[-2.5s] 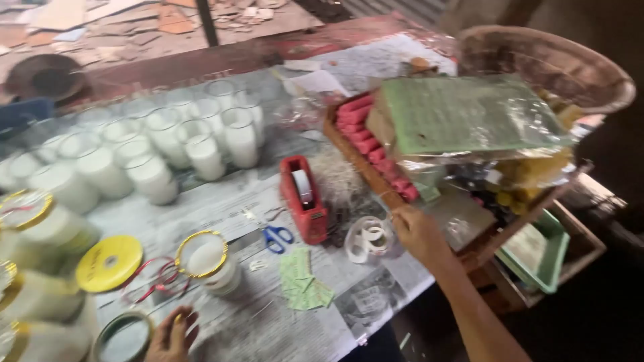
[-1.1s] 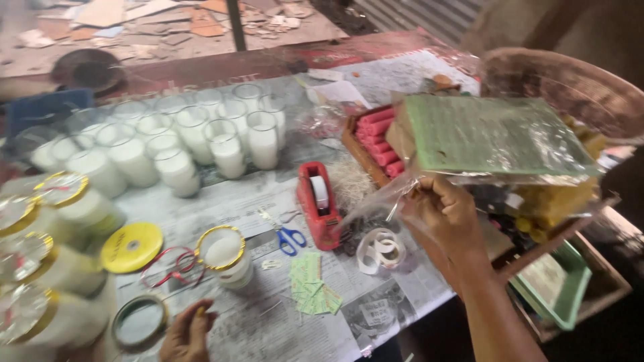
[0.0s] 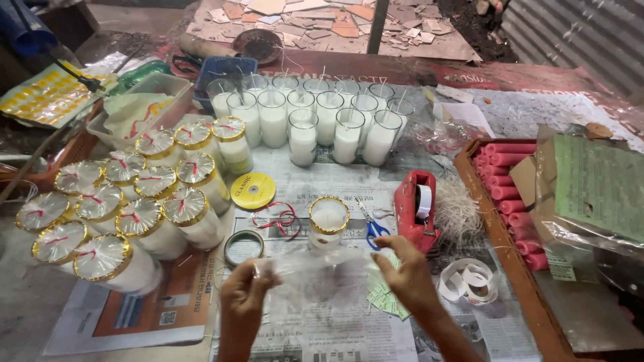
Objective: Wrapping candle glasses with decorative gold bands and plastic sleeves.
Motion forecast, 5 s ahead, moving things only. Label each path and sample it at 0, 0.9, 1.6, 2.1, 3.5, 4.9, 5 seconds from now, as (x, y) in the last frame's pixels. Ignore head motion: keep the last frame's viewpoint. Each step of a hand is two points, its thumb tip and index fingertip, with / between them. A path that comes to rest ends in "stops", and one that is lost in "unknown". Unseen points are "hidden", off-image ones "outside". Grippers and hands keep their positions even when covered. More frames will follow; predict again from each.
clear plastic sleeve: (314, 274) (324, 289) (315, 270) (312, 265) (314, 271) (285, 243) (290, 242)
left hand: (269, 268)/(277, 280) (314, 305)/(319, 281) (319, 293)/(318, 310) (334, 305)/(324, 310) (299, 289)/(289, 292) (267, 265)/(267, 237) (277, 264)/(275, 235)
right hand: (373, 258)/(373, 244) (330, 275)/(328, 273) (334, 276)/(335, 273) (326, 276)/(335, 269) (329, 264)/(335, 266) (321, 230)/(328, 196) (340, 231)/(358, 199)

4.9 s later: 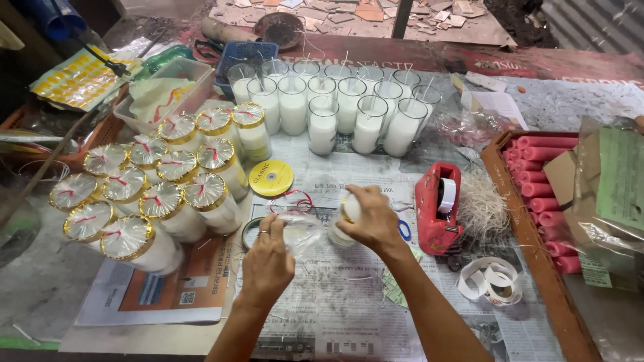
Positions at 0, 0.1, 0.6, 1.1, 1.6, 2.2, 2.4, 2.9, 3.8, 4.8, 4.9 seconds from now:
gold-rimmed glass candle: (347, 218) (357, 222) (360, 225) (349, 238) (344, 222) (365, 219) (347, 232) (341, 238) (334, 221) stops
clear plastic sleeve: (302, 233) (308, 232) (330, 241) (322, 238) (315, 214) (322, 233) (319, 251) (316, 243) (329, 242) (334, 227) (334, 229)
left hand: (284, 255)/(285, 226) (294, 254)/(293, 225) (334, 247)/(329, 220) (323, 251)/(323, 217) (312, 218)/(310, 194) (333, 246)/(316, 218) (324, 250)/(315, 224) (310, 245)/(312, 218) (312, 241)/(305, 228) (309, 211)/(305, 200) (309, 219)/(305, 206)
right hand: (339, 222)/(347, 188) (359, 224)/(378, 191) (380, 235)/(404, 220) (345, 254)/(373, 219) (335, 223)/(355, 191) (384, 224)/(410, 205) (366, 237)/(388, 220) (344, 254)/(369, 221) (363, 190)/(359, 190) (358, 204)/(357, 203) (358, 210)/(357, 209)

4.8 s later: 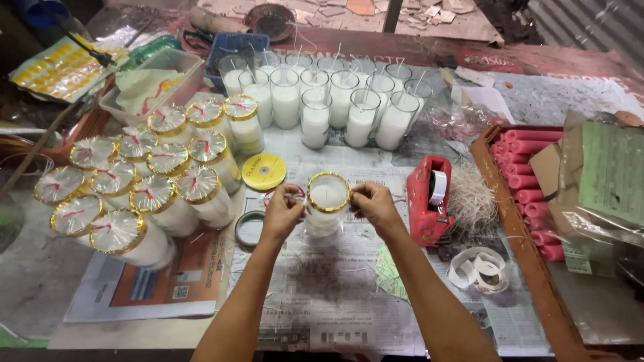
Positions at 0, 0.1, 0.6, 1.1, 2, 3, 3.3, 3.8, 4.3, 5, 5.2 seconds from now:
gold-rimmed glass candle: (326, 204) (326, 204) (326, 204) (326, 204) (326, 204) (326, 204) (326, 204) (330, 207) (330, 207) (327, 225) (326, 227)
clear plastic sleeve: (326, 218) (326, 221) (325, 225) (324, 217) (334, 193) (334, 206) (333, 220) (326, 201) (322, 199) (310, 224) (310, 225)
left hand: (301, 203)/(297, 192) (301, 211)/(297, 198) (305, 216)/(303, 214) (301, 194)/(303, 195) (329, 180)/(331, 157) (360, 187)/(354, 168) (380, 201)/(345, 186) (335, 162)/(331, 170) (316, 142)/(318, 156) (268, 230)/(256, 214) (250, 254)/(248, 239)
right hand: (350, 195)/(349, 194) (350, 201)/(349, 200) (347, 208)/(347, 206) (348, 203)/(344, 202) (354, 176)/(357, 150) (388, 199)/(385, 196) (361, 245)/(360, 232) (370, 245)/(370, 234) (377, 220)/(367, 219) (381, 219)/(375, 221) (380, 220)/(374, 223)

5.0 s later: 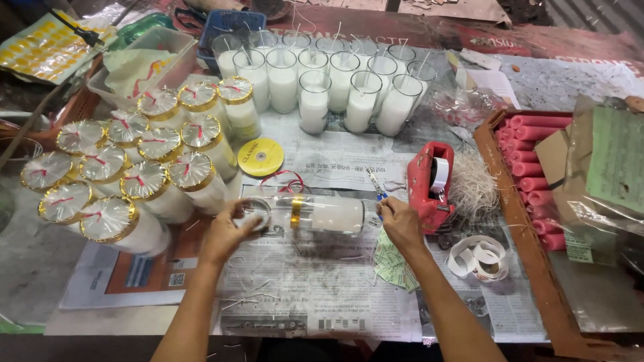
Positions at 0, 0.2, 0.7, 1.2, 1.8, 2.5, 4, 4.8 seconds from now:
clear plastic sleeve: (310, 214) (310, 215) (310, 215) (312, 216) (310, 221) (309, 220) (325, 215) (325, 218)
roll of gold tape: (252, 215) (248, 221) (231, 236) (217, 234) stops
left hand: (267, 220)/(254, 203) (249, 244)/(247, 229) (242, 215)/(239, 214) (247, 197)/(251, 204) (256, 248)/(260, 233) (234, 199)/(220, 192) (312, 212)/(305, 214) (310, 210)/(313, 200)
right hand: (382, 208)/(376, 210) (381, 210)/(375, 212) (383, 212)/(377, 211) (384, 213)/(379, 211) (386, 214)/(380, 211) (384, 217)/(379, 212) (367, 212)/(368, 213) (371, 213)/(371, 216)

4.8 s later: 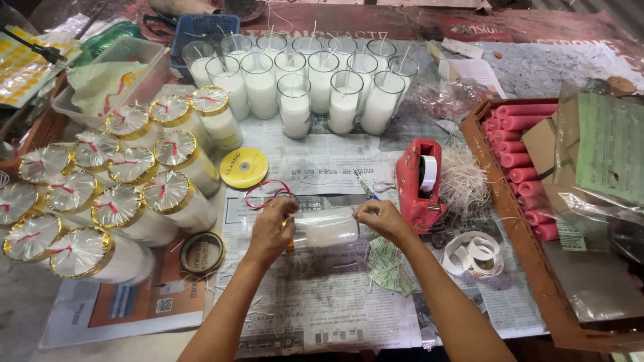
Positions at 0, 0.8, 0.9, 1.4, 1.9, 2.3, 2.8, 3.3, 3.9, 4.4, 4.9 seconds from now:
left hand: (294, 221)/(297, 210) (300, 254)/(307, 219) (299, 253)/(306, 219) (298, 253)/(304, 219) (299, 253)/(305, 219) (301, 256)/(306, 219) (301, 256)/(307, 220) (300, 255)/(305, 219) (299, 254)/(305, 218) (299, 254)/(304, 217) (293, 256)/(292, 219)
right hand: (358, 219)/(359, 222) (443, 203)/(446, 202) (438, 204)/(441, 204) (438, 211)/(436, 210) (412, 231)/(416, 232) (355, 217)/(351, 214) (339, 210)/(347, 199) (417, 187)/(419, 187) (441, 204)/(437, 206) (413, 231)/(415, 235) (341, 237)/(338, 232)

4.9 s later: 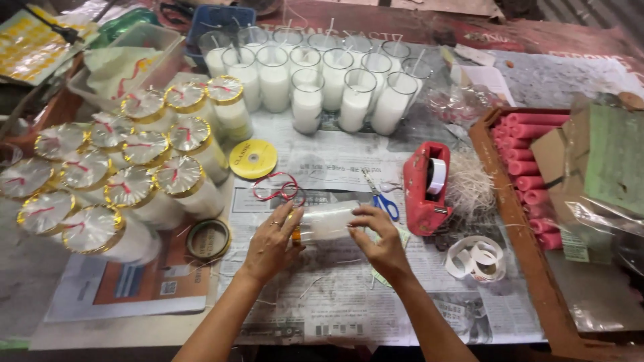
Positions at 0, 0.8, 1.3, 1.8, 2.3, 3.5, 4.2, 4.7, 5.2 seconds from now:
gold-rimmed glass candle: (326, 222) (320, 224) (332, 221) (342, 203) (324, 210) (323, 219) (325, 211) stops
clear plastic sleeve: (316, 223) (312, 225) (324, 222) (342, 203) (324, 210) (323, 216) (325, 209) stops
left hand: (300, 247)/(303, 209) (302, 248)/(288, 202) (334, 206)/(315, 202) (343, 204)/(336, 179) (323, 235)/(306, 196) (326, 209)/(329, 191) (329, 204)/(327, 196) stops
right hand: (351, 230)/(349, 225) (299, 205)/(308, 191) (332, 255)/(334, 253) (329, 213)/(343, 203) (314, 237)/(331, 207) (328, 200)/(323, 198) (449, 207)/(449, 210) (444, 222)/(442, 222) (421, 231)/(423, 233)

